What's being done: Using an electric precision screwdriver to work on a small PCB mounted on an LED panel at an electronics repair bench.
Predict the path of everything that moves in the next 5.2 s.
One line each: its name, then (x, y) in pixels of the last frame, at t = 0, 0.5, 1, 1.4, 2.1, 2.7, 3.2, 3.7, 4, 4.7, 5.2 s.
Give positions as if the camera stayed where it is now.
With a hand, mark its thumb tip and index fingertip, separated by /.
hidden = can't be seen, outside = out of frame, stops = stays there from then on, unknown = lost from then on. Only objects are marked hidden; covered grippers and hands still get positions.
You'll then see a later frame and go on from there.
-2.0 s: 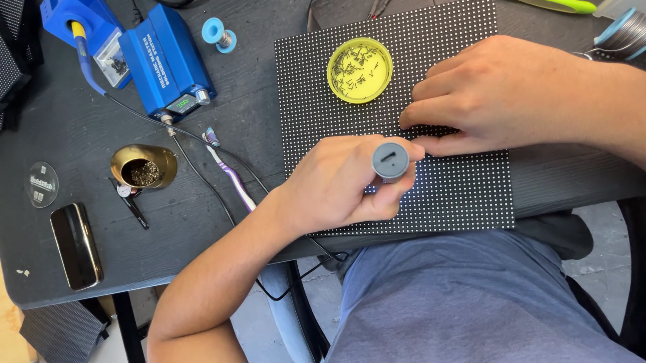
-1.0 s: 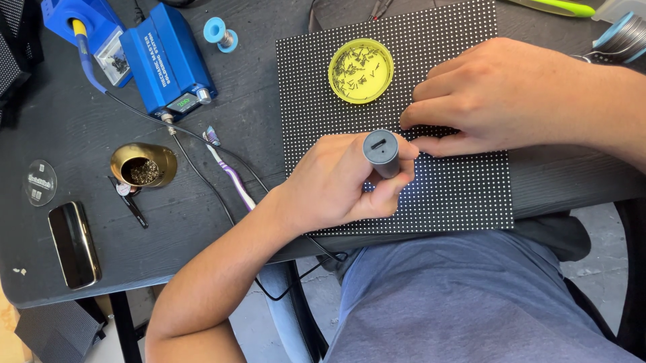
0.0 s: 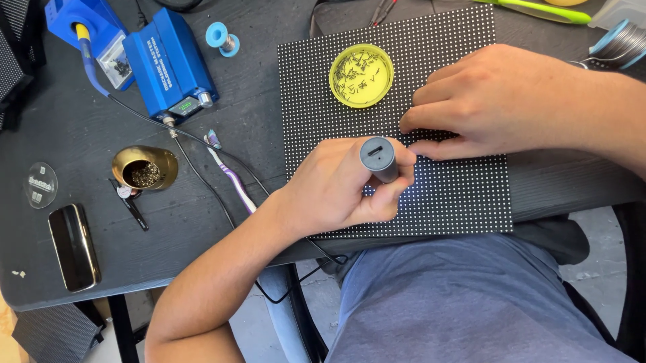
dark grey electric screwdriver: (381, 161) (380, 158) (374, 162) (322, 132) (297, 76) (296, 78) (293, 78) (288, 83) (254, 79) (255, 76) (246, 75)
left hand: (405, 176)/(406, 160) (406, 178)/(406, 159) (401, 178)/(405, 165) (363, 154)/(383, 155) (329, 74)/(338, 64) (327, 74)/(335, 63) (323, 75)/(332, 60) (317, 80)/(317, 61) (284, 69)/(282, 55) (288, 66)/(290, 54) (278, 65)/(275, 52)
right hand: (416, 151)/(416, 129) (415, 151)/(419, 132) (413, 133)/(417, 116) (413, 86)/(415, 75) (401, 87)/(397, 65) (396, 81)/(398, 64) (396, 82)/(392, 57) (408, 61)/(410, 57) (428, 40)/(435, 41) (383, 62)/(399, 66) (412, 29)/(429, 40)

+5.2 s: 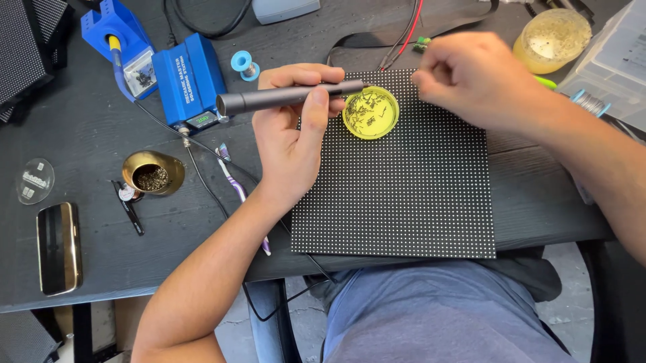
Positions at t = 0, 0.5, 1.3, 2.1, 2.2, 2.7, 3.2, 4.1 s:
dark grey electric screwdriver: (291, 96) (287, 92) (320, 77) (331, 130) (325, 127) (317, 118) (314, 112) (342, 104)
yellow lid holding tiny screws: (370, 112) (370, 112) (370, 112) (370, 112) (370, 112) (370, 112) (372, 114) (385, 137)
left hand: (319, 91)/(317, 81) (322, 82)/(318, 74) (345, 90)/(333, 36) (362, 152)/(353, 106) (357, 147)/(348, 105) (350, 140)/(335, 108) (346, 134)/(333, 93) (357, 137)/(357, 102)
right hand: (418, 77)/(431, 87) outside (617, 64)/outside (402, 181)/(397, 177) (398, 181)/(396, 177) (394, 176)/(397, 173) (398, 127)/(393, 122) (402, 224)/(397, 205)

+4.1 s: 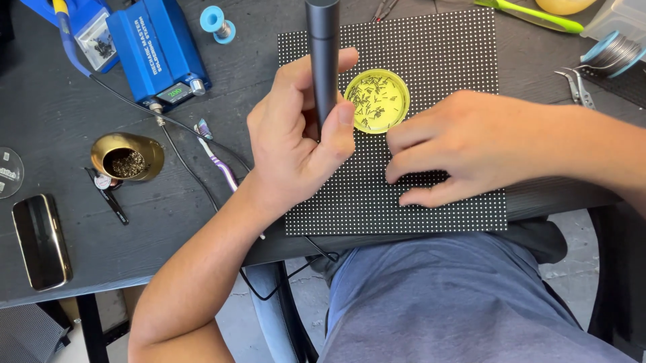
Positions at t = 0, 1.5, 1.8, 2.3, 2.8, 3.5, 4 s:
dark grey electric screwdriver: (324, 63) (340, 103) (335, 100) (334, 105) (389, 139) (399, 173) (433, 213)
left hand: (345, 104)/(343, 59) (374, 135)/(370, 89) (371, 132)/(366, 87) (375, 140)/(374, 92) (416, 173)/(427, 116) (417, 192)/(435, 160) (430, 213)/(453, 184)
right hand: (402, 203)/(395, 181) (400, 177)/(403, 177) (400, 177)/(398, 177) (399, 100)/(406, 85) (405, 87)/(422, 71) (404, 93)/(418, 83) (404, 94)/(418, 83)

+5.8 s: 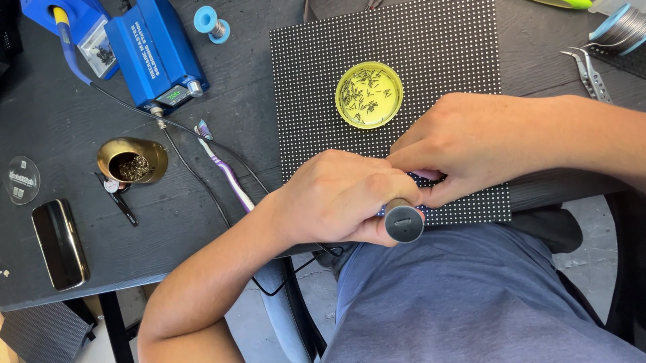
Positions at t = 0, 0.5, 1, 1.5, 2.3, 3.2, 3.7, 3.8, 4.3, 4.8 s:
dark grey electric screwdriver: (402, 220) (399, 220) (394, 212) (393, 216) (382, 215) (320, 168) (376, 193) (378, 201) (384, 218) (402, 253)
left hand: (408, 230)/(413, 194) (408, 226)/(413, 194) (410, 214)/(413, 192) (414, 217)/(413, 196) (411, 219)/(406, 193) (372, 192)/(371, 167) (412, 214)/(407, 202) (416, 219)/(407, 204) (421, 230)/(412, 216) (427, 250)/(422, 229)
right hand: (403, 200)/(407, 183) (403, 203)/(415, 181) (400, 199)/(415, 181) (402, 200)/(414, 183) (399, 210)/(413, 191) (396, 90)/(392, 79) (408, 86)/(446, 82) (413, 80)/(449, 80) stops

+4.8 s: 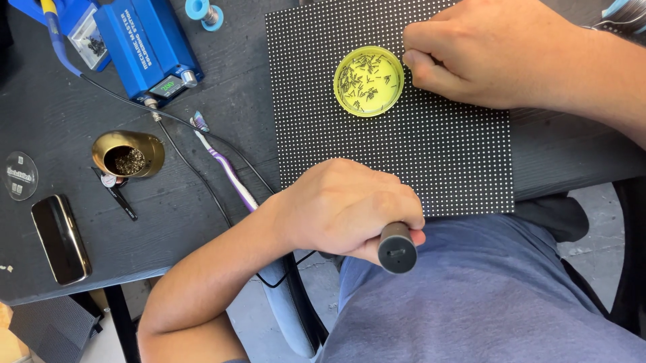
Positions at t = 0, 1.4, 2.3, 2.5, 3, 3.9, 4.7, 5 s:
dark grey electric screwdriver: (397, 245) (400, 250) (394, 241) (392, 241) (391, 245) (388, 253) (246, 140) (216, 121)
left hand: (422, 242)/(417, 220) (412, 258)/(417, 228) (414, 250)/(415, 221) (413, 247)/(415, 219) (417, 246)/(411, 220) (406, 247)/(413, 231) (310, 158)/(299, 141) (277, 132)/(270, 116)
right hand: (414, 63)/(443, 64) (405, 233)/(416, 196) (400, 230)/(418, 197) (401, 233)/(418, 199) (402, 233)/(416, 199) (399, 232)/(416, 198) (389, 217)/(390, 207) (381, 102)/(386, 87)

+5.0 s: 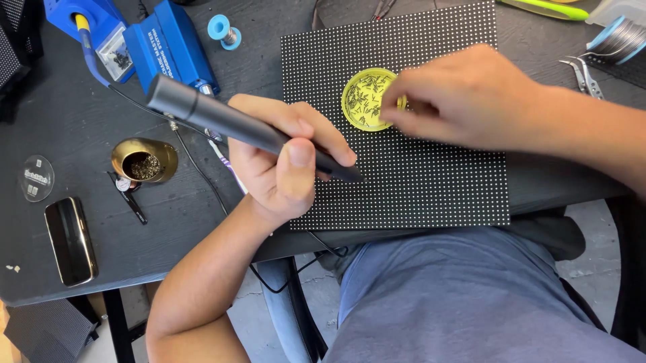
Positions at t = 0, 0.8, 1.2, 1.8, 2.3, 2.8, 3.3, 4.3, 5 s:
dark grey electric screwdriver: (252, 129) (333, 77) (340, 69) outside (307, 4) (347, 9) (418, 35) (421, 37) (442, 44)
yellow lid holding tiny screws: (373, 100) (369, 101) (371, 105) (365, 72) stops
left hand: (304, 141)/(296, 127) (359, 109)/(362, 53) (377, 100)/(364, 39) outside outside (378, 29)/outside (446, 79)/(447, 26) (445, 79)/(451, 28) (458, 90)/(473, 49)
right hand: (389, 119)/(394, 107) (399, 95)/(401, 86) (408, 114)/(404, 84) (409, 121)/(408, 104) (391, 129)/(398, 120) (414, 47)/(417, 37) (420, 52)/(449, 36) (422, 57)/(461, 42) (443, 115)/(451, 93)

